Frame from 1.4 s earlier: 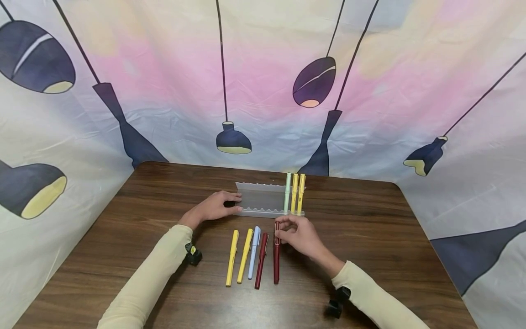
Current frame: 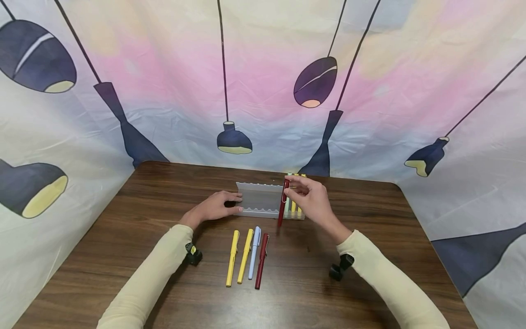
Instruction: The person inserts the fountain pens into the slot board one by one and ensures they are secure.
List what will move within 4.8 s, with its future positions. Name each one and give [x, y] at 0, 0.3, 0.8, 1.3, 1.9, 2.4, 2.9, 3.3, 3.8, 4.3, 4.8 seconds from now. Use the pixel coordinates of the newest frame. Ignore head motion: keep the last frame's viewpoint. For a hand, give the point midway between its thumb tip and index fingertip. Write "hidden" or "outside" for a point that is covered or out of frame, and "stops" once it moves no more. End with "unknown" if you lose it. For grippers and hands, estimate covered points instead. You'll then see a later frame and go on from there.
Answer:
dark red fountain pen: [284, 203] [284, 197] [284, 189] [283, 192] stops
right hand: [278, 185] [279, 178] [280, 171] [277, 175] [276, 178] [276, 178] [276, 177] [278, 180] [278, 192] [268, 214] [260, 229]

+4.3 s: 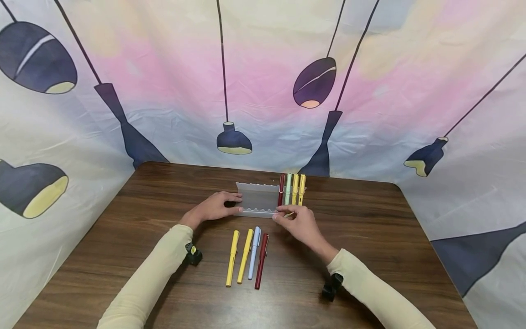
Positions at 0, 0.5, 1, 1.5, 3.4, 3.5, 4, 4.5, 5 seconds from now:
dark red fountain pen: [261, 261] [261, 261] [261, 261] [262, 261] [266, 259] [266, 259] [269, 250] [273, 235] [274, 222]
right hand: [268, 214] [260, 229] [258, 238] [255, 240] [256, 238] [256, 238] [260, 227] [266, 212] [268, 200]

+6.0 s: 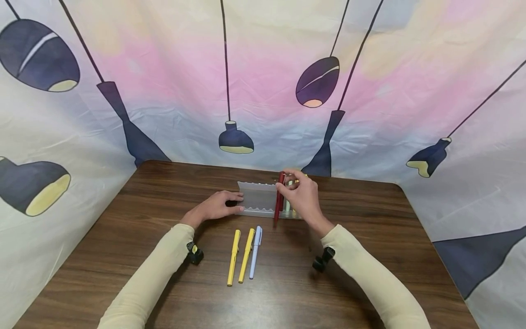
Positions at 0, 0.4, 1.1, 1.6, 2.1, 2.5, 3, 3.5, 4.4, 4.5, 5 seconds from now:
right hand: [273, 178] [271, 173] [270, 174] [269, 178] [268, 180] [267, 180] [269, 180] [270, 178] [268, 194] [267, 198] [258, 216]

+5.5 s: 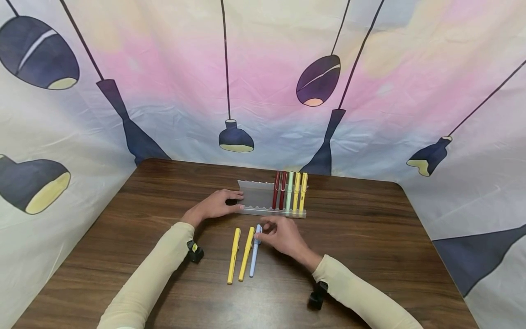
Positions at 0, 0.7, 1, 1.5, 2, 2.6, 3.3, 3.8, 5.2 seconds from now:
light blue fountain pen: [256, 250] [255, 251] [255, 251] [255, 251] [258, 252] [261, 252] [266, 251] [268, 251] [270, 229]
right hand: [250, 229] [248, 232] [247, 232] [248, 234] [249, 234] [250, 231] [252, 232] [256, 232] [264, 209]

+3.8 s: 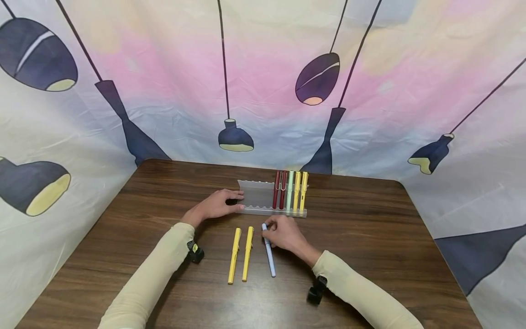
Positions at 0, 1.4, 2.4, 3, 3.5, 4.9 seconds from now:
light blue fountain pen: [269, 250] [270, 229] [273, 202] [272, 189] stops
right hand: [256, 231] [264, 209] [269, 183] [269, 172] [267, 173] [263, 178]

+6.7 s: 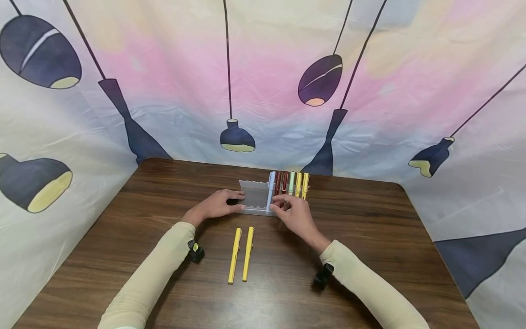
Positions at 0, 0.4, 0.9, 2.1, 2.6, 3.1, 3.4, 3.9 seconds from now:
yellow fountain pen: [247, 254] [247, 254] [247, 254] [248, 254] [250, 255] [260, 252] [267, 245] [271, 227]
right hand: [264, 204] [257, 218] [248, 227] [239, 232] [241, 233] [250, 230] [257, 224] [261, 205]

